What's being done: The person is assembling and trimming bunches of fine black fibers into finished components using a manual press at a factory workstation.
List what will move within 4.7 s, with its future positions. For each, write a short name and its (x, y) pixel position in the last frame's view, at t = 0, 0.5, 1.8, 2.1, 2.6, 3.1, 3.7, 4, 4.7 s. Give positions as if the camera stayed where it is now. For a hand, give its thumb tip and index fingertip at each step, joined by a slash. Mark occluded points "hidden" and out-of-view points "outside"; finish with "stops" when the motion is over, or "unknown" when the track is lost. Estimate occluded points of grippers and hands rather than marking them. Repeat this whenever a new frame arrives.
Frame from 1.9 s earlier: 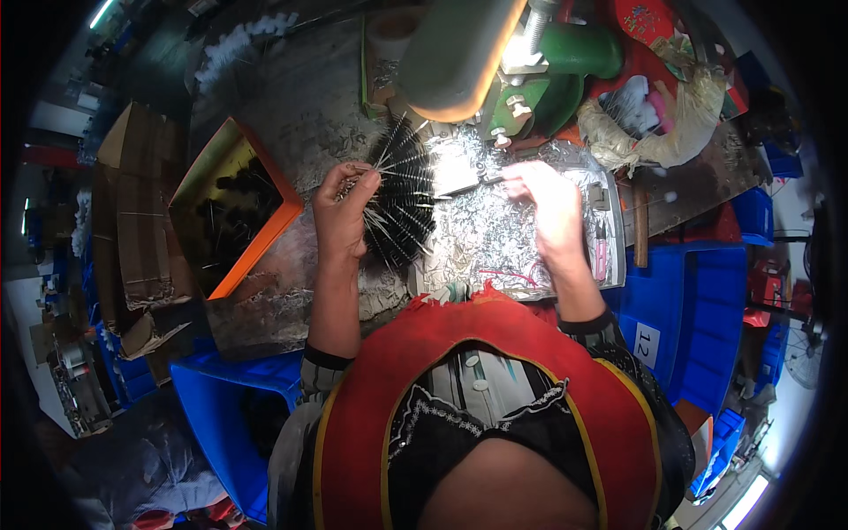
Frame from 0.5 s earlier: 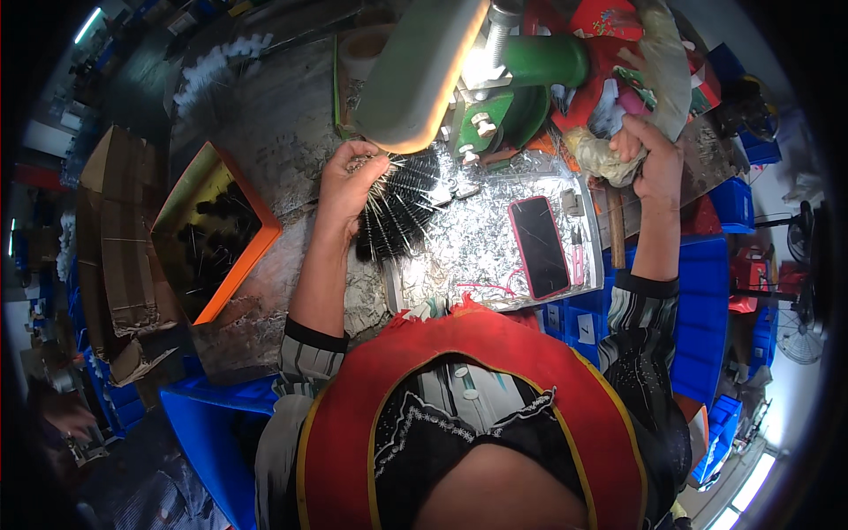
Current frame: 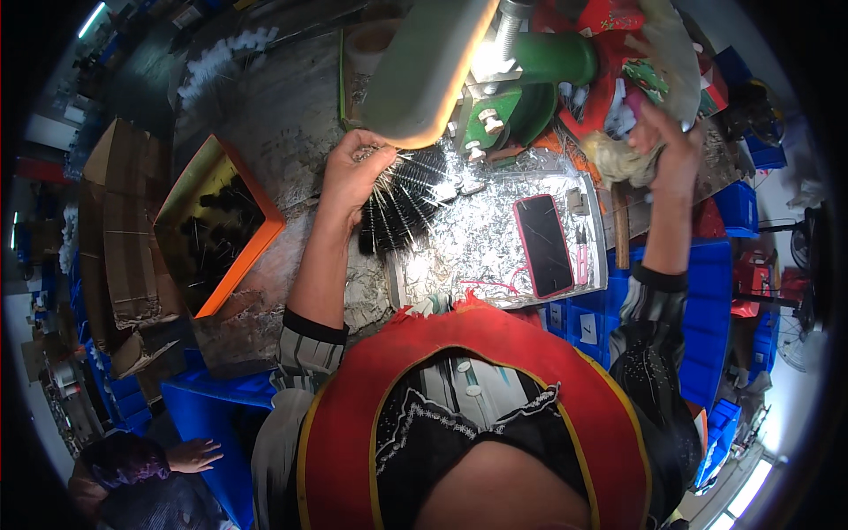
large bunch of black wire brushes: (400, 196) (401, 195) (404, 196) (405, 197) (407, 195) (414, 189) (420, 181) (418, 179) (414, 187)
right hand: (648, 105)/(650, 122) (642, 132)/(644, 133) (646, 123)/(648, 138) (656, 102)/(652, 116) (642, 119)/(646, 141) (658, 91)/(655, 105) (661, 87)/(669, 109) (654, 87)/(656, 107) (640, 120)/(646, 143)

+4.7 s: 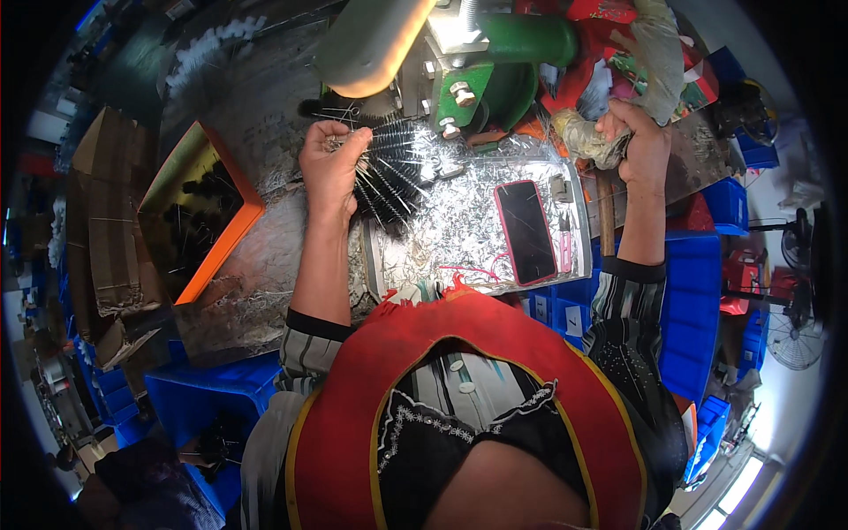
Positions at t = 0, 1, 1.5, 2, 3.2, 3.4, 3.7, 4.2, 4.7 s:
left hand: (368, 132)/(349, 129) (372, 142)/(362, 129) (363, 136)/(353, 130) (377, 133)/(364, 115) (362, 135)/(353, 129) (359, 126)/(349, 122) (364, 120)/(356, 116) (390, 142)/(373, 123) (366, 129)/(355, 127)
right hand: (616, 98)/(623, 121) (614, 103)/(610, 114) (634, 59)/(639, 81) (613, 105)/(611, 120) (620, 98)/(623, 115) (620, 102)/(619, 117) (632, 72)/(647, 102) (608, 104)/(612, 122) (615, 102)/(612, 113)

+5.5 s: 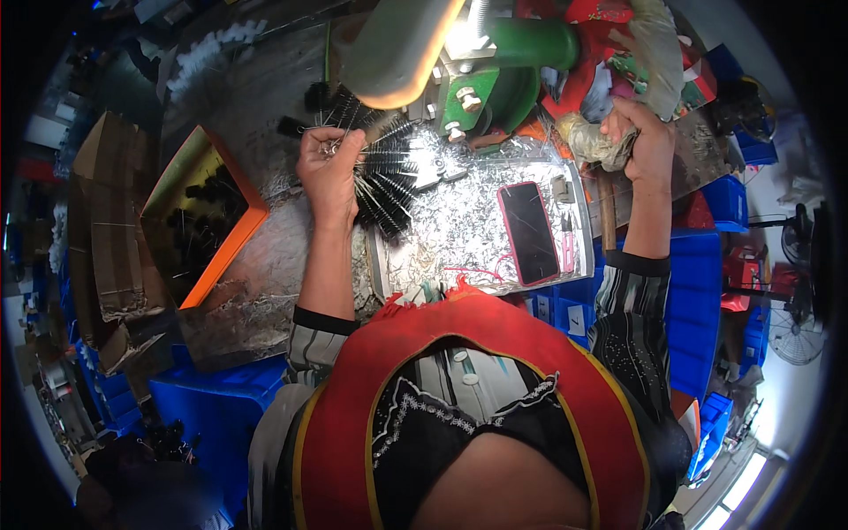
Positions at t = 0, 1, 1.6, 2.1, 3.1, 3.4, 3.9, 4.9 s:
left hand: (358, 133)/(342, 134) (369, 121)/(356, 119) (365, 122)/(341, 121) (365, 118)/(342, 118) (381, 124)/(362, 119) (386, 123)/(365, 117) (380, 131)/(359, 127) (379, 124)/(359, 132)
right hand: (622, 98)/(623, 110) (600, 115)/(601, 115) (623, 98)/(631, 125) (636, 79)/(639, 96) (636, 81)/(635, 97) (640, 69)/(644, 91) (611, 112)/(611, 126) (603, 112)/(607, 134)

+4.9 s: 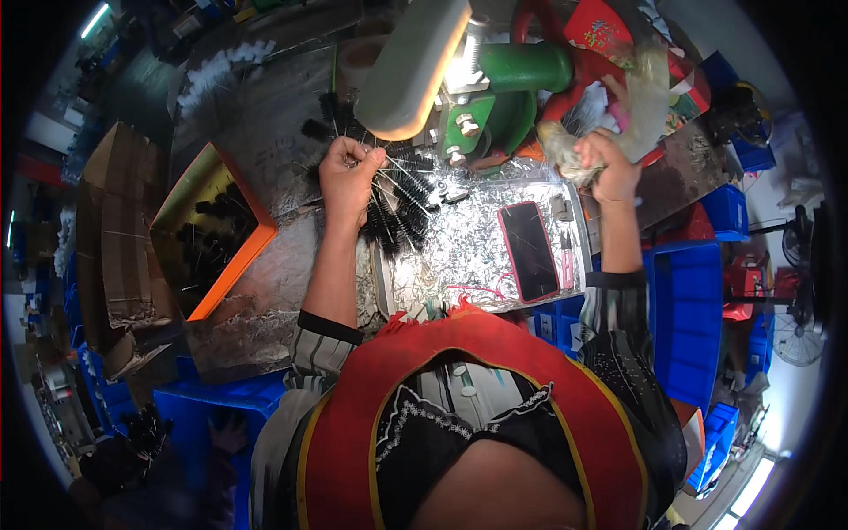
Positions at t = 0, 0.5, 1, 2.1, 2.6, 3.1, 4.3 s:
large bunch of black wire brushes: (390, 179) (373, 168) (373, 166) (354, 180) (307, 198) (249, 204) (160, 334)
red press handwheel with cloth wrapping: (602, 79) (600, 80) (604, 79) (506, 94) stops
small bunch of black wire brushes: hidden hidden hidden hidden (365, 270) (376, 270) (404, 278)
left hand: (381, 149)/(362, 157) (357, 155)/(339, 167) (358, 153)/(342, 167) (361, 184)/(341, 193) (335, 224)/(319, 230) (274, 223)/(258, 224) (181, 344)/(174, 357)
right hand: (594, 130)/(598, 151) (610, 117)/(617, 139) (608, 124)/(607, 130) (395, 224)/(407, 195) (355, 274)/(371, 257) (371, 270)/(385, 253) (377, 259)/(382, 259)

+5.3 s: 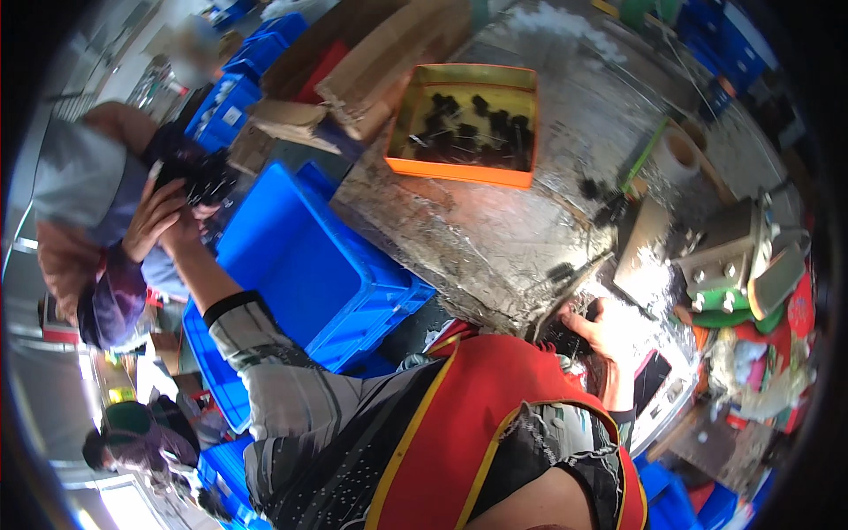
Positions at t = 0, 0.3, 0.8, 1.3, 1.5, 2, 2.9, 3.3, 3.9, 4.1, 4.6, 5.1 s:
small bunch of black wire brushes: (572, 331) (573, 324) (591, 314) (594, 332) (600, 317) (549, 303) (536, 232) (534, 243) (539, 248) (551, 258) (542, 259) hidden
single black wire brush: (560, 272) (560, 272) (560, 272) (553, 253) (549, 245) (535, 249) hidden hidden hidden hidden hidden hidden
left hand: (174, 195)/(179, 185) (162, 208)/(169, 203) (452, 218)/(455, 204) (565, 268)/(558, 259) (563, 230)/(557, 232) (541, 213)/(544, 222) (548, 258)/(532, 208) (544, 230)/(539, 223) (547, 267)/(557, 241) (555, 268)/(564, 247) (554, 262)/(556, 247) (546, 269)/(557, 238)
right hand: (569, 315)/(581, 305) (572, 305)/(581, 303) (609, 288)/(614, 284) (618, 310)/(616, 308) (621, 296)/(621, 292) (557, 298)/(560, 281) (524, 244)/(539, 219) (525, 273)/(547, 235) (533, 242)/(548, 244) (555, 259)/(567, 262) (591, 249)/(595, 255) (530, 233)/(540, 240)

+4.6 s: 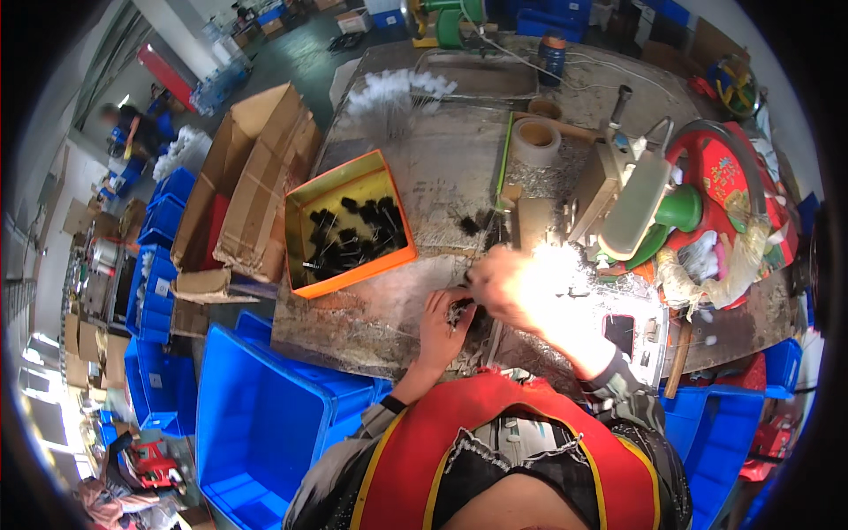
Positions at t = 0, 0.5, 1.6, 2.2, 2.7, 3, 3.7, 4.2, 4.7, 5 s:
red press handwheel with cloth wrapping: (712, 215) (712, 215) (712, 215) (712, 215) (712, 215) (720, 236) stops
small bunch of black wire brushes: (458, 310) hidden (457, 267) (503, 277) (493, 271) (515, 270) (518, 254) (520, 253) (522, 261) (527, 262)
left hand: (470, 307)/(465, 294) (472, 314)/(467, 284) (453, 262)/(457, 250) (497, 256)/(495, 245) (488, 253)/(488, 241) (520, 250)/(522, 241) (525, 232)/(526, 224) (529, 235)/(531, 228) (521, 242)/(522, 230) (529, 244)/(528, 229)
right hand: (487, 283)/(491, 287) (432, 297)/(448, 297) (456, 283)/(476, 240) (545, 303)/(553, 280) (691, 298)/(698, 294) (703, 276)/(702, 280) (713, 272)/(708, 284) (704, 276)/(701, 286) (718, 266)/(719, 291) (720, 265)/(720, 289)

